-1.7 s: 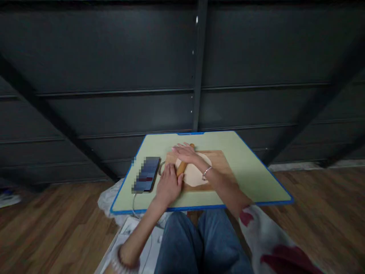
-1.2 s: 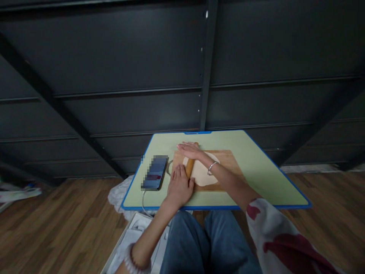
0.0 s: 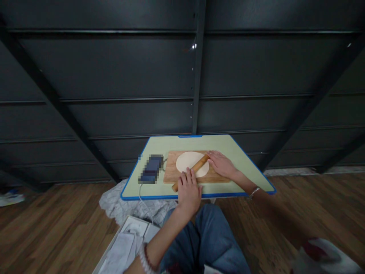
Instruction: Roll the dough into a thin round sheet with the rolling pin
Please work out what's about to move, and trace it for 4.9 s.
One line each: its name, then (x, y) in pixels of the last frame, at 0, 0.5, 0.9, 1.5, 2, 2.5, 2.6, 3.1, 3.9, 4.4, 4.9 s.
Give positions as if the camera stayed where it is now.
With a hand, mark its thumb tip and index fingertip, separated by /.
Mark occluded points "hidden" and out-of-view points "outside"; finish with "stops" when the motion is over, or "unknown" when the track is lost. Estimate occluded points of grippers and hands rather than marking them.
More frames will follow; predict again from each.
wooden rolling pin: (193, 170) (192, 167) (184, 168) (175, 166) (184, 166) (187, 170) (187, 169) (187, 161) (185, 156) (192, 162) (192, 169)
left hand: (200, 185)/(193, 170) (197, 184)/(188, 170) (184, 179)/(178, 170) (172, 179)/(167, 171) (187, 178)/(182, 167) (196, 181)/(190, 167) (192, 179)/(187, 166) (186, 156)/(181, 151) (179, 149)/(175, 146) (187, 162)/(180, 152) (182, 166)/(183, 159)
right hand: (208, 160)/(206, 154) (196, 155)/(194, 151) (178, 151)/(176, 150) (160, 150)/(161, 149) (179, 151)/(176, 152) (199, 156)/(198, 152) (202, 159)/(202, 154) (195, 155)/(194, 148) (189, 143)/(190, 142) (201, 161)/(200, 156) (194, 185)/(197, 170)

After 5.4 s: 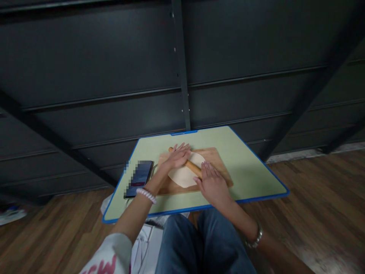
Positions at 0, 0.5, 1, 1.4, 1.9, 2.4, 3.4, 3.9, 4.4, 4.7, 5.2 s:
wooden rolling pin: (191, 166) (200, 160) (194, 165) (186, 170) (181, 174) (174, 176) (180, 181) (188, 182) (188, 170) (185, 165) (185, 158)
left hand: (190, 152)/(192, 149) (211, 143)/(209, 139) (196, 151)/(198, 146) (180, 160)/(186, 156) (173, 171)/(176, 163) (165, 178)/(169, 168) (169, 183)/(170, 170) (181, 194)/(177, 176) (181, 170)/(173, 161) (178, 158)/(174, 157) (176, 145)/(170, 153)
right hand: (195, 177)/(201, 163) (206, 169)/(209, 160) (194, 179)/(200, 166) (190, 181)/(195, 168) (193, 187)/(188, 174) (189, 193)/(180, 182) (196, 189)/(183, 179) (209, 183)/(199, 174) (196, 160)/(193, 153) (192, 151)/(190, 148) (191, 141)/(193, 143)

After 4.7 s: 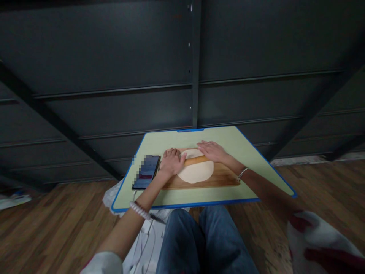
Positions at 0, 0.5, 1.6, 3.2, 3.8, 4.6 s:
wooden rolling pin: (192, 161) (192, 155) (193, 169) (192, 160) (191, 152) (191, 154)
left hand: (186, 154)/(181, 154) (184, 141)/(177, 149) (185, 169)/(182, 159) (190, 150)/(187, 152) (190, 142)/(186, 147) (193, 150)/(190, 144)
right hand: (199, 149)/(197, 145) (198, 139)/(200, 141) (205, 170)/(202, 160) (196, 146)/(198, 148) (194, 137)/(196, 142) (189, 149)/(189, 144)

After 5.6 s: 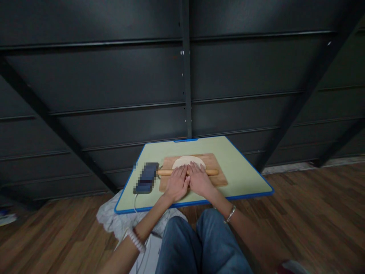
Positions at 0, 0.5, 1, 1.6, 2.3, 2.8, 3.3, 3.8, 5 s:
wooden rolling pin: (188, 172) (190, 178) (210, 167) (231, 192) (241, 210) (238, 217) (241, 220) (241, 219) (201, 178)
round sheet of dough: (189, 169) (189, 169) (189, 169) (189, 169) (189, 169) (195, 163) (201, 151) hidden (193, 171)
left hand: (190, 177)/(188, 167) (185, 196)/(190, 184) (198, 185)/(194, 169) (200, 180)/(201, 172) (197, 179)/(200, 174) (192, 160)/(193, 163) (200, 133)/(201, 136) unknown
right hand: (189, 178)/(188, 166) (199, 180)/(194, 176) (225, 181)/(222, 176) (246, 214)/(237, 208) (255, 234)/(246, 225) (255, 240)/(244, 229) (255, 242)/(245, 233) (257, 244)/(248, 234) (206, 181)/(202, 175)

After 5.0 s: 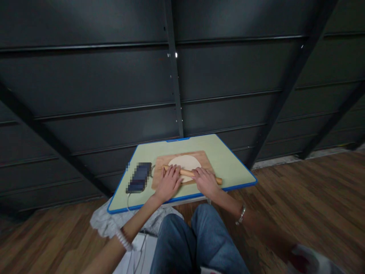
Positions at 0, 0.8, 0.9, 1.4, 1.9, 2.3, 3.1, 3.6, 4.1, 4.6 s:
wooden rolling pin: (192, 174) (189, 162) (188, 161) (185, 157) (188, 160) (189, 164) (186, 172) (189, 164) (187, 160) (189, 164)
left hand: (182, 179)/(181, 168) (185, 160)/(183, 155) (185, 157)/(182, 154) (177, 145)/(175, 152) (178, 152)/(177, 150) (178, 156)/(180, 154) (175, 163)/(174, 162) (179, 158)/(177, 157) (178, 153)/(176, 152) (181, 158)/(178, 154)
right hand: (195, 177)/(193, 172) (195, 149)/(196, 151) (194, 147)/(196, 149) (194, 141)/(196, 144) (196, 149)/(199, 148) (198, 161)/(201, 157) (195, 184)/(196, 174) (196, 154)/(198, 152) (193, 145)/(195, 144) (198, 160)/(197, 154)

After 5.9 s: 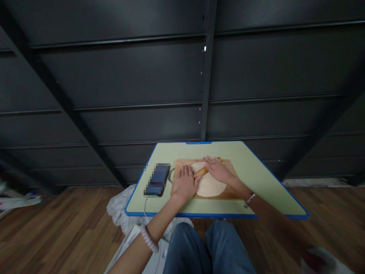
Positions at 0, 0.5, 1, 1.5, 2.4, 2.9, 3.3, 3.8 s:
wooden rolling pin: (198, 174) (194, 166) (195, 166) (200, 173) (201, 171) (200, 163) (200, 161) (202, 166)
left hand: (199, 177)/(190, 167) (191, 160)/(189, 160) (194, 163)/(192, 158) (202, 178)/(201, 172) (204, 168)/(203, 162) (202, 154)/(200, 157) (200, 150)/(199, 153) (203, 161)/(202, 156)
right hand: (207, 165)/(202, 161) (193, 154)/(193, 153) (198, 159)/(195, 155) (206, 180)/(205, 169) (208, 169)/(206, 163) (205, 155)/(204, 155) (204, 151)/(204, 151) (205, 163)/(205, 159)

